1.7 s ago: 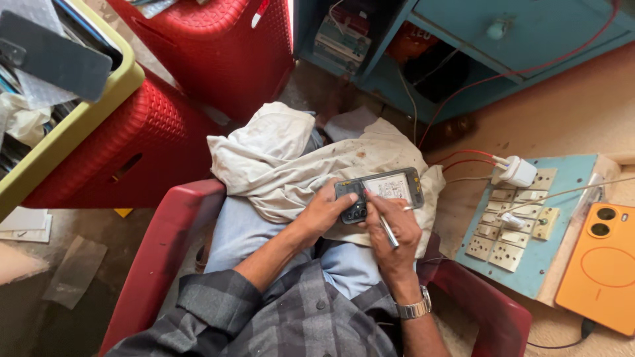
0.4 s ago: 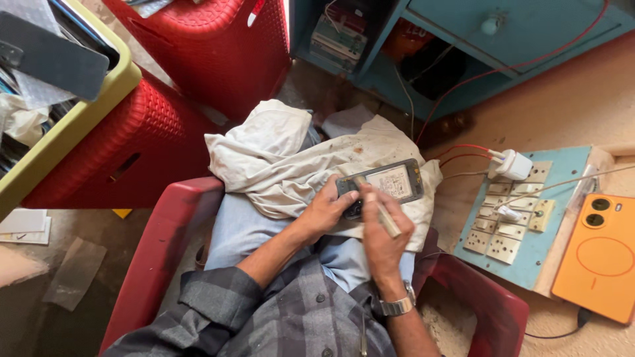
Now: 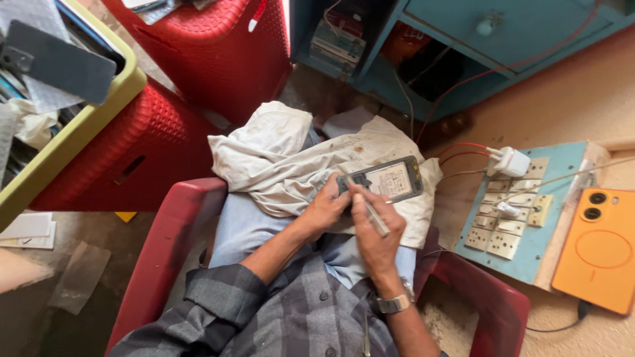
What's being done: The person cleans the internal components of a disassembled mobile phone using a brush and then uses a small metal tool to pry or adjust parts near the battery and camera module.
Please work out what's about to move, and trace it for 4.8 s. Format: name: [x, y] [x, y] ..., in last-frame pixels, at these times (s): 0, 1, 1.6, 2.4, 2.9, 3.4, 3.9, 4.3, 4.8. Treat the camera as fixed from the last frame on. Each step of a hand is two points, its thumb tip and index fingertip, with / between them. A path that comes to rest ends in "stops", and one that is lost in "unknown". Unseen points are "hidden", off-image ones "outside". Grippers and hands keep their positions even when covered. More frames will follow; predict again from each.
thin metal-handled brush tool: [372, 211] [390, 208] [399, 201] [381, 208] [368, 209] [389, 209] [413, 205] [431, 195] [412, 202]
right hand: [363, 197]/[361, 183] [375, 191]/[375, 177] [377, 190]/[373, 177] [365, 191]/[362, 180] [354, 199]/[352, 184] [374, 192]/[372, 179] [402, 187]/[402, 173] [421, 180]/[421, 169] [402, 185]/[401, 175]

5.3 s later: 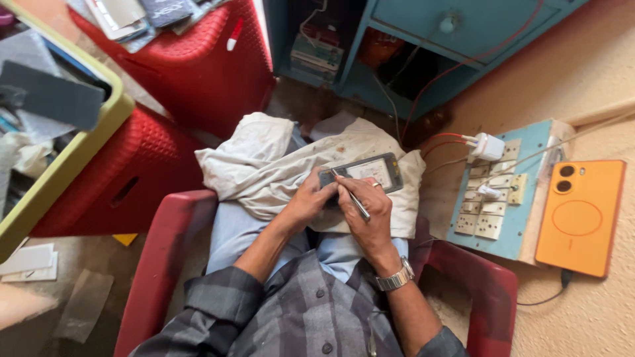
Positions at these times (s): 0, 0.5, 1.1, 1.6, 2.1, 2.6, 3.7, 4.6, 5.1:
disassembled black phone with exposed battery: [361, 177] [361, 178] [356, 184] [349, 197] [345, 196] [343, 197] stops
thin metal-handled brush tool: [353, 197] [352, 196] [395, 187] [394, 189] [370, 192] [361, 192] stops
right hand: [344, 189]/[340, 178] [335, 193]/[329, 181] [379, 180]/[371, 167] [379, 180]/[377, 170] [358, 178]/[357, 165] [345, 177]/[343, 163] [345, 181]/[340, 168] [346, 176]/[344, 163] [345, 175]/[343, 162]

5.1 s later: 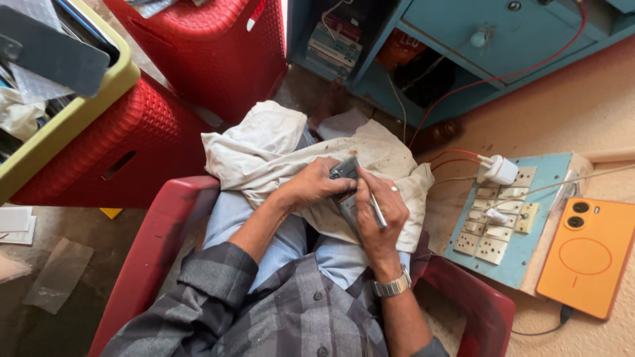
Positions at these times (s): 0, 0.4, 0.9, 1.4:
left hand: [353, 185]/[355, 182] [355, 191]/[354, 182] [350, 191]/[358, 171] [348, 190]/[356, 168]

